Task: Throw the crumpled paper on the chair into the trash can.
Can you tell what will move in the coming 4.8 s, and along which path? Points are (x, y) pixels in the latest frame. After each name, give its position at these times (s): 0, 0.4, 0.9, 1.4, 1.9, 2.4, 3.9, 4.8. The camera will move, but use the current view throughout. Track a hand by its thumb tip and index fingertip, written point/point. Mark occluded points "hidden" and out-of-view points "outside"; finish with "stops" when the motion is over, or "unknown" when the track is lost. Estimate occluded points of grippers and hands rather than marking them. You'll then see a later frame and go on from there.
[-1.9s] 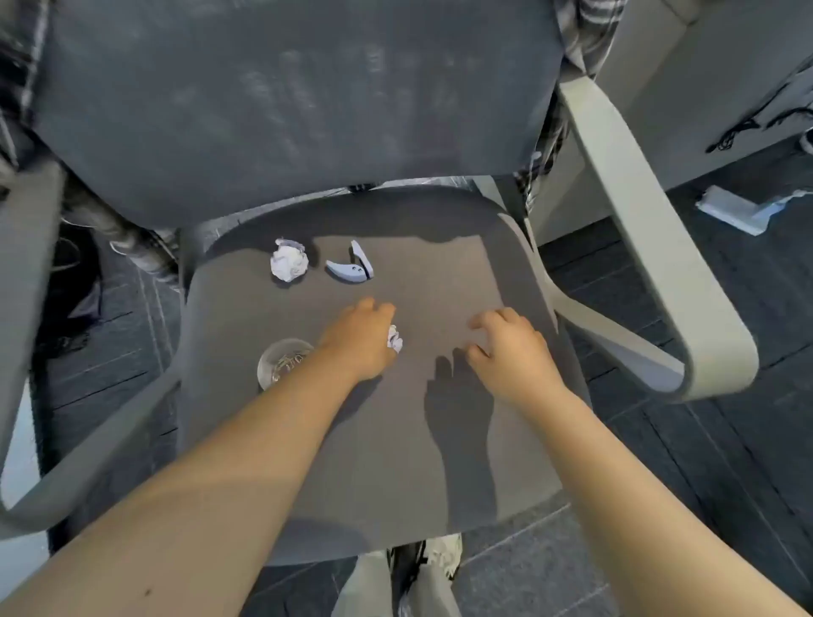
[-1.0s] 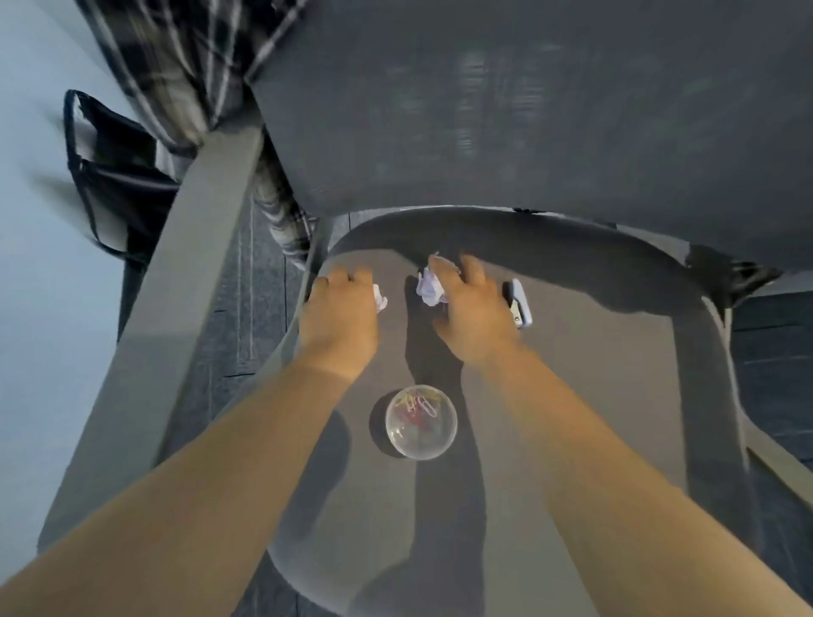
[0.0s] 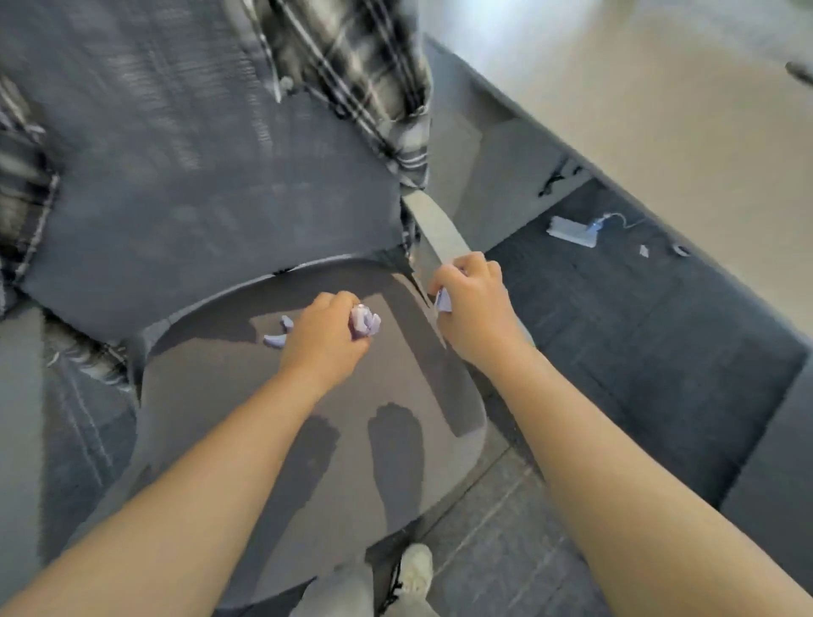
crumpled paper ball: (363, 321) (628, 385) outside outside hidden hidden hidden hidden
crumpled paper ball: (443, 300) (745, 487) outside outside outside hidden hidden hidden
left hand: (368, 322)/(359, 314) (629, 397)/(627, 378) outside outside (762, 575)/(745, 551) outside outside outside
right hand: (454, 305)/(437, 289) (741, 490)/(738, 453) outside outside outside outside outside outside

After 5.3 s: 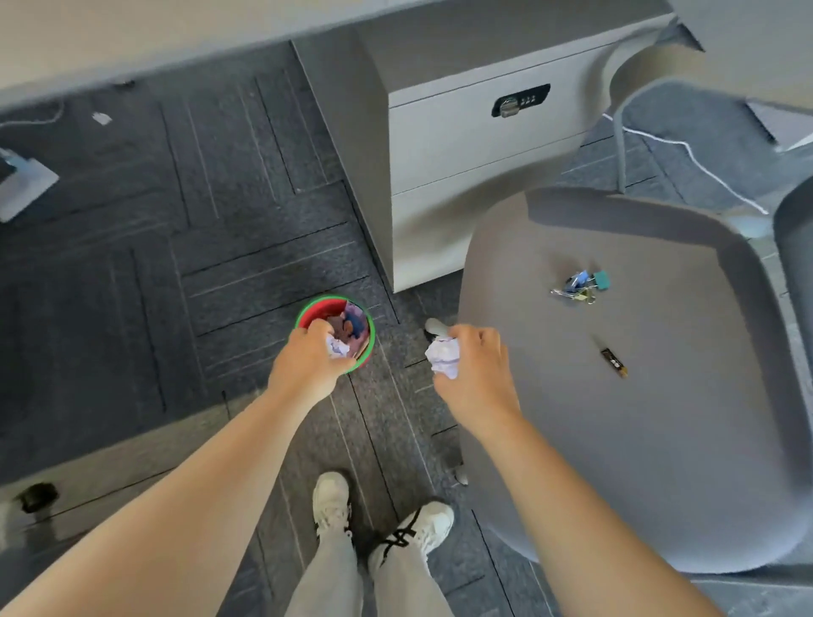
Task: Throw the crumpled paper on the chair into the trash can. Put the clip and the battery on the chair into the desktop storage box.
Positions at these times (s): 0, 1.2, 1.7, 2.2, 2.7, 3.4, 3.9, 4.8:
bunch of binder clips: (581, 286) (581, 286) (581, 286) (578, 298) (586, 258) outside hidden hidden
black battery: (614, 361) (614, 361) (612, 352) (637, 350) (652, 299) outside outside hidden
left hand: (355, 351)/(330, 338) (473, 315)/(472, 297) (578, 316)/(600, 260) (539, 320)/(561, 311) (587, 256)/(586, 251) outside outside outside
right hand: (444, 370)/(446, 333) (588, 374)/(592, 358) (614, 352)/(618, 356) (636, 346)/(638, 351) (651, 294)/(647, 295) outside outside outside

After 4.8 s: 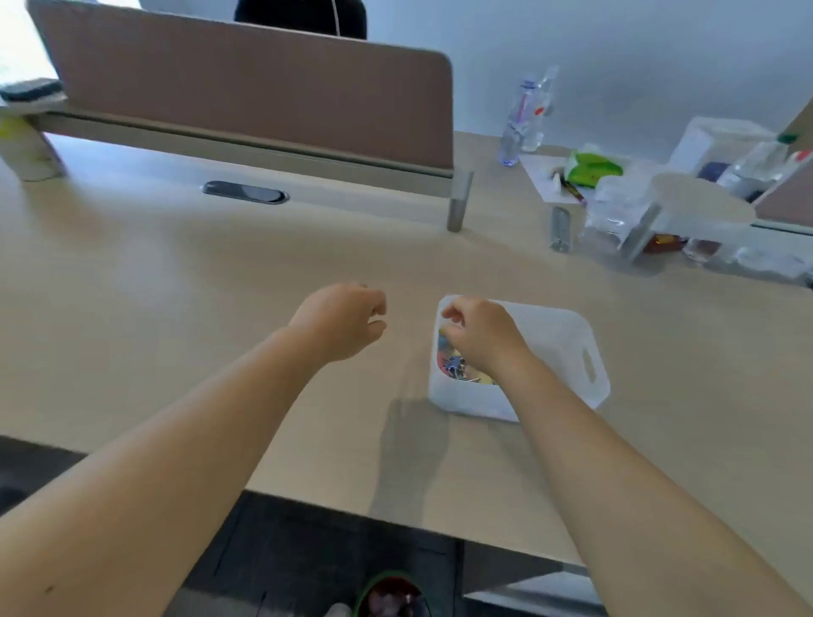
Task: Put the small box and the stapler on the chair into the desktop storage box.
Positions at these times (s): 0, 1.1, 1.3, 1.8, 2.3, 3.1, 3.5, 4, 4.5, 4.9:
small round clear box of paper clips: hidden outside outside outside outside outside outside (246, 553) (472, 325) (498, 340)
small lavender stapler: hidden outside outside outside outside outside outside (441, 552) (567, 392) (557, 355)
right hand: (450, 321)/(443, 313) outside outside outside outside outside outside (424, 566)/(446, 523) (564, 394)/(579, 381) (557, 341)/(567, 344)

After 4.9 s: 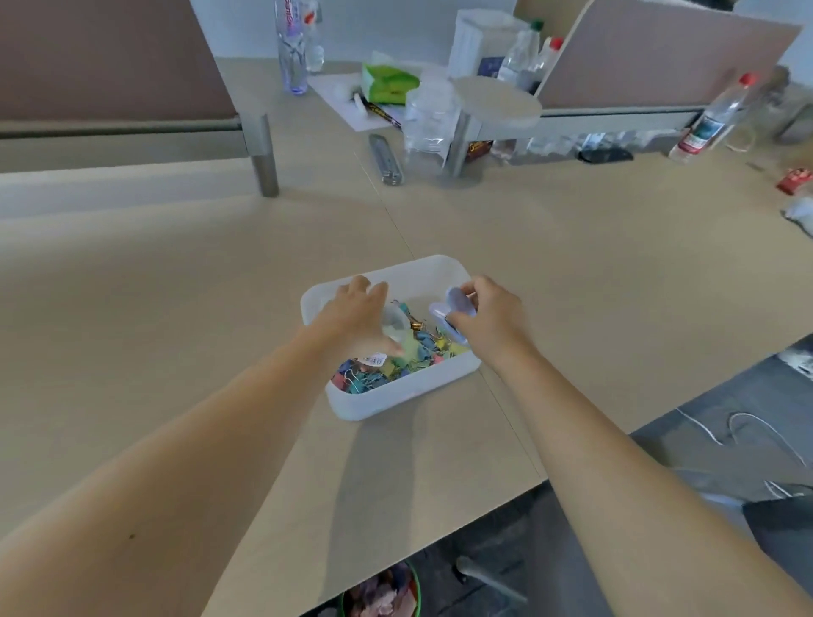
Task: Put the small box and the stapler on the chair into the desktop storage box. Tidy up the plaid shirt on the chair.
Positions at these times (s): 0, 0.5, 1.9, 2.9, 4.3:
left hand: (404, 350)/(385, 282) (327, 320)/(316, 285) unknown
right hand: (450, 301)/(458, 298) (388, 308)/(385, 284) unknown

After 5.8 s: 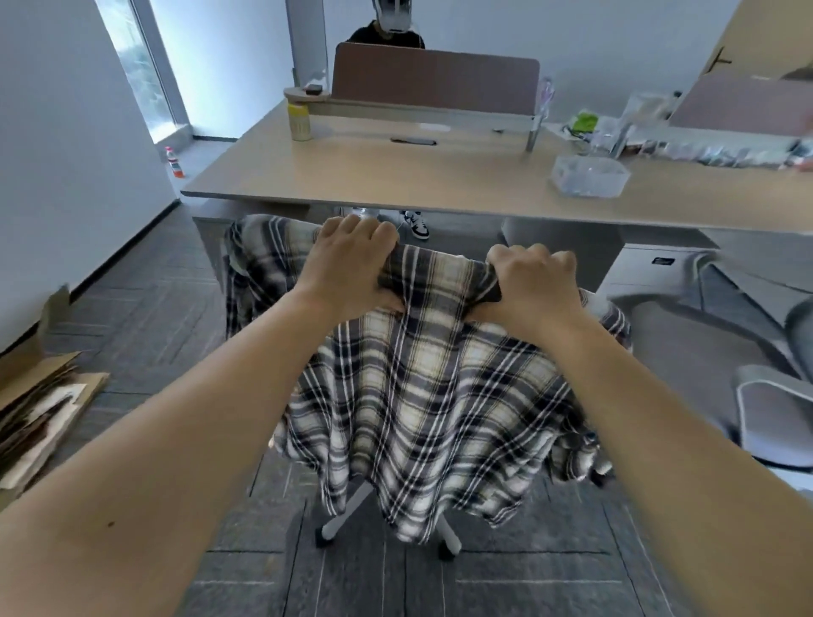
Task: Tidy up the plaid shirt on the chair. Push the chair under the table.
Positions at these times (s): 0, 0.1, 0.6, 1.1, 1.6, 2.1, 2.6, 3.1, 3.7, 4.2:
gray office chair with plaid shirt: (419, 382) (431, 379) (457, 364) (447, 322) (434, 279) (421, 252) (414, 246) (430, 248) (430, 248) hidden
plaid shirt: (419, 369) (437, 365) (484, 331) (469, 273) (447, 211) (439, 182) (438, 174) (438, 176) (438, 176) hidden
left hand: (408, 305)/(388, 240) (418, 297)/(399, 236) (452, 271)/(429, 221) (449, 218)/(427, 183) (439, 173)/(421, 146) (424, 150)/(406, 126) (418, 144)/(403, 119) (472, 178)/(463, 169) (718, 253)/(707, 249) outside
right hand: (456, 307)/(493, 270) (520, 305)/(523, 256) (555, 277)/(560, 239) (529, 225)/(536, 198) (496, 179)/(508, 156) (475, 154)/(483, 135) (475, 146)/(475, 128) (517, 181)/(520, 186) outside outside

